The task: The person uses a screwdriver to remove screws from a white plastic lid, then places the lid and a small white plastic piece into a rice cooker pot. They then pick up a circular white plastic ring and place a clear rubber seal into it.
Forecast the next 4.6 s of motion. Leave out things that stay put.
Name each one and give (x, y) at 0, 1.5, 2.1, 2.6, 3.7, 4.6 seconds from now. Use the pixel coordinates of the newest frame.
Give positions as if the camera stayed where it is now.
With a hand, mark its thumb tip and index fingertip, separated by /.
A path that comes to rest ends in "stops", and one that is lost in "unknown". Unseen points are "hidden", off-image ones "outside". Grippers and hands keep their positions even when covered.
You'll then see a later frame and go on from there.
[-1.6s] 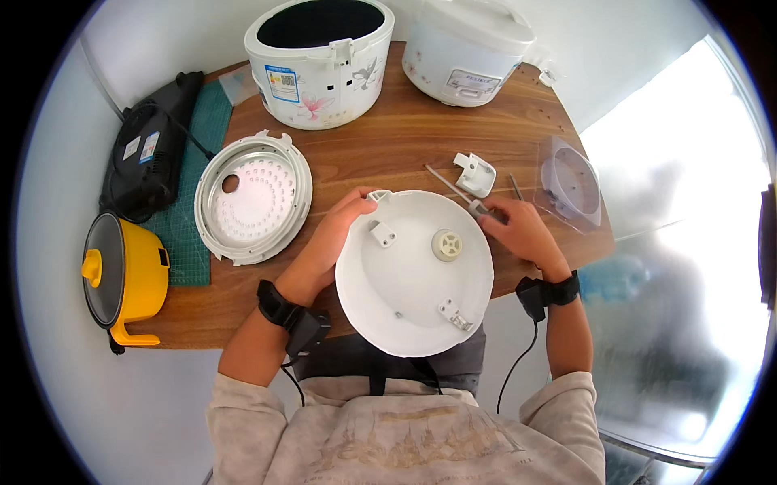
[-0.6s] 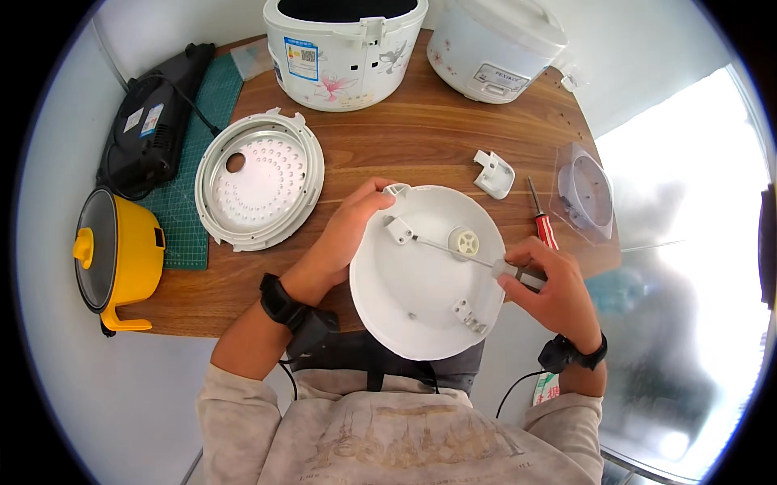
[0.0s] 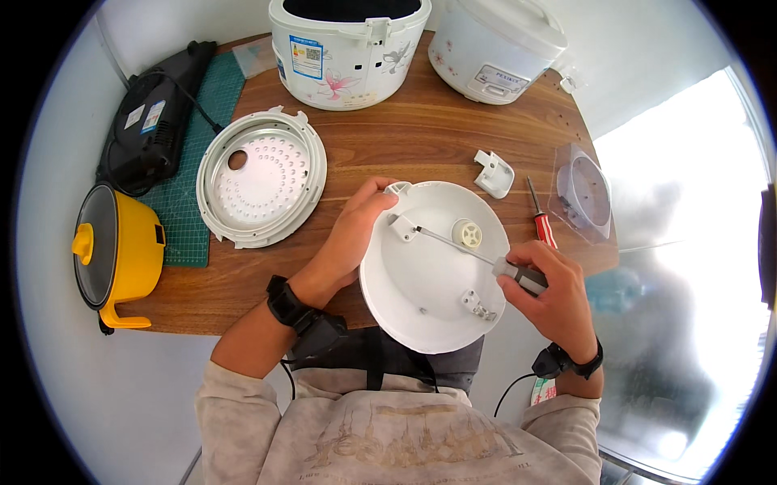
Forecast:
white plastic lid: (435, 267) (437, 265) (439, 272) (437, 277) (428, 259) (425, 254)
gray-handled screwdriver: (498, 266) (476, 265) (492, 226) (480, 211) (543, 244) (541, 264)
left hand: (391, 196)/(407, 189) (394, 196)/(403, 196) (399, 198)/(407, 197) (403, 202)/(411, 200) (393, 208)/(396, 178) (376, 188)/(388, 175)
right hand: (504, 281)/(513, 260) (501, 297)/(487, 266) (526, 246)/(499, 227) (512, 214)/(488, 205) (541, 260)/(544, 239) (546, 278)/(550, 257)

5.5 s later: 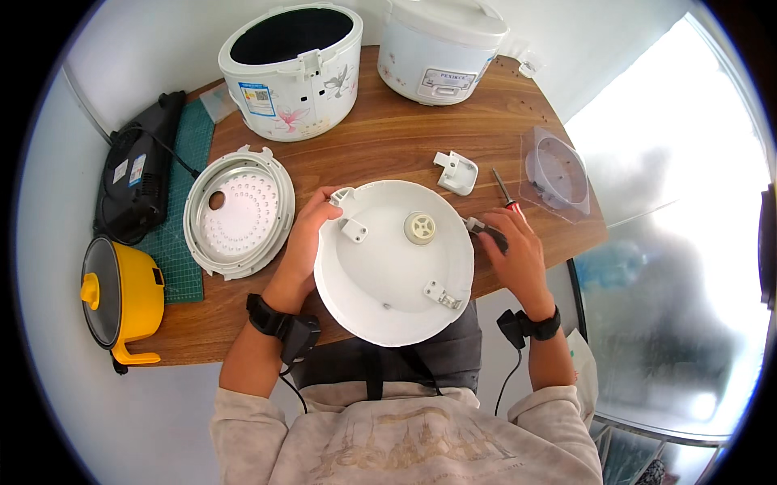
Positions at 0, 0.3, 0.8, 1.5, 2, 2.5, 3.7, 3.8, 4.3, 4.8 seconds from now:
stars-and-stripes screwdriver: (512, 206) (512, 206) (528, 214) (421, 160) (434, 171) (406, 186) (387, 197) (391, 197) (364, 205) (372, 201)
left hand: (336, 208)/(350, 193) (337, 208)/(351, 194) (342, 209)/(362, 191) (343, 211)/(364, 195) stops
right hand: (487, 236)/(490, 218) (531, 241)/(543, 225) (546, 238)/(556, 219) (430, 133)/(444, 127) (449, 161)/(460, 136) (414, 194)/(431, 150) (391, 178)/(416, 137) (398, 167)/(422, 137) (378, 212)/(384, 164) (390, 187)/(393, 154)

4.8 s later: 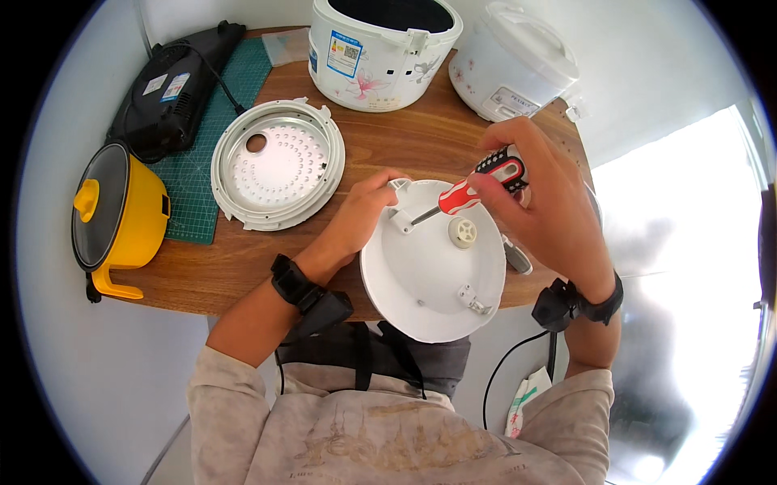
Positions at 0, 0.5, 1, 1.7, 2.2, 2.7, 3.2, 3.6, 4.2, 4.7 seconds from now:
stars-and-stripes screwdriver: (472, 190) (465, 205) (468, 197) (479, 185) (476, 180) (476, 180) (475, 181) (477, 182) (480, 190) (482, 193)
right hand: (475, 183)/(490, 154) (479, 222)/(482, 193) (462, 186)/(498, 154) (481, 197)/(503, 138) (491, 189)/(509, 122) (485, 193)/(508, 133) (490, 197)/(504, 135) (498, 195)/(502, 127) (484, 202)/(498, 134) (492, 204)/(506, 153)

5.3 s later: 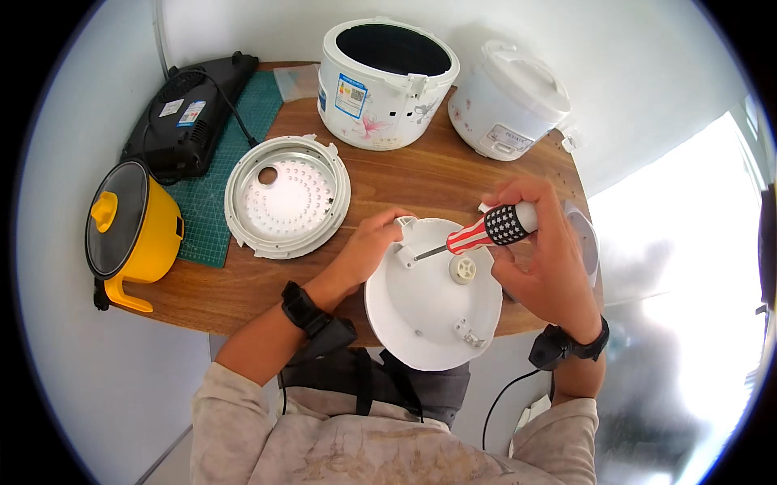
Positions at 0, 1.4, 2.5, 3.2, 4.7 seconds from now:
stars-and-stripes screwdriver: (480, 233) (472, 265) (487, 283) (513, 281) (530, 312)
right hand: (488, 242)/(502, 196) (486, 250)/(506, 227) (499, 297)/(523, 276) (529, 288)/(564, 255) (541, 317)/(562, 294)

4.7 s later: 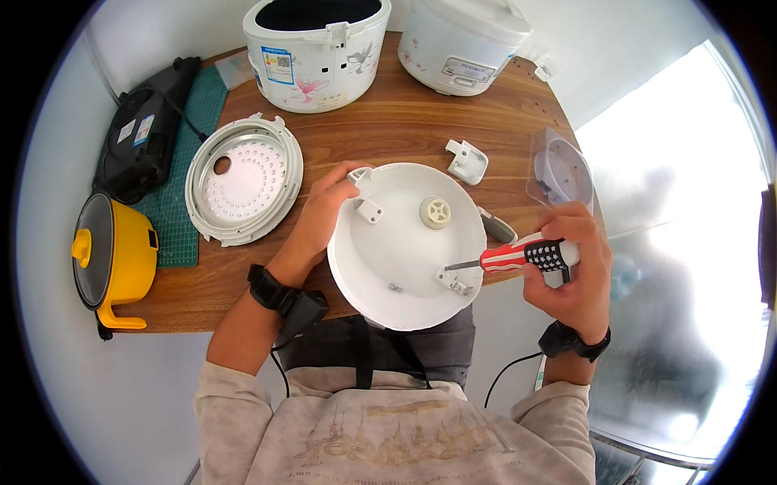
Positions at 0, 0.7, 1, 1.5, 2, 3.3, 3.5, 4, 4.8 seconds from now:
right hand: (528, 260)/(547, 230) (517, 257)/(547, 246) (521, 249)/(549, 239) (520, 266)/(546, 231) (512, 269)/(538, 227) (514, 269)/(547, 220) (529, 264)/(541, 217) (528, 262)/(553, 233) (529, 267)/(537, 216)

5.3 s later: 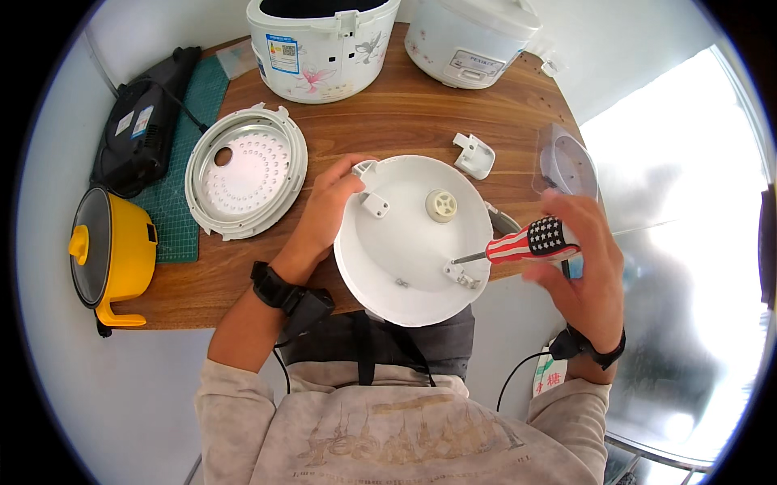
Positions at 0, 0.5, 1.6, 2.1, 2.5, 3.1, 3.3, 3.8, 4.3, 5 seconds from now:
stars-and-stripes screwdriver: (518, 245) (522, 246) (503, 256) (491, 247) (494, 236) (499, 230) (510, 238) (509, 223) (513, 215) (541, 214)
left hand: (360, 183)/(380, 165) (359, 183)/(380, 166) (359, 183)/(380, 165) (359, 182)/(380, 165) (361, 183)/(381, 166) (361, 181)/(382, 165) (361, 181)/(382, 166) (354, 167)/(365, 145) (398, 233)/(397, 216) (388, 261)/(393, 254)
right hand: (536, 267)/(542, 214) (537, 269)/(558, 209) (510, 263)/(547, 219) (501, 241)/(532, 210) (506, 207)/(531, 202) (516, 201)/(538, 198) (526, 212)/(549, 199) (540, 197)/(551, 193) (553, 196)/(560, 191) (586, 196)/(591, 193)

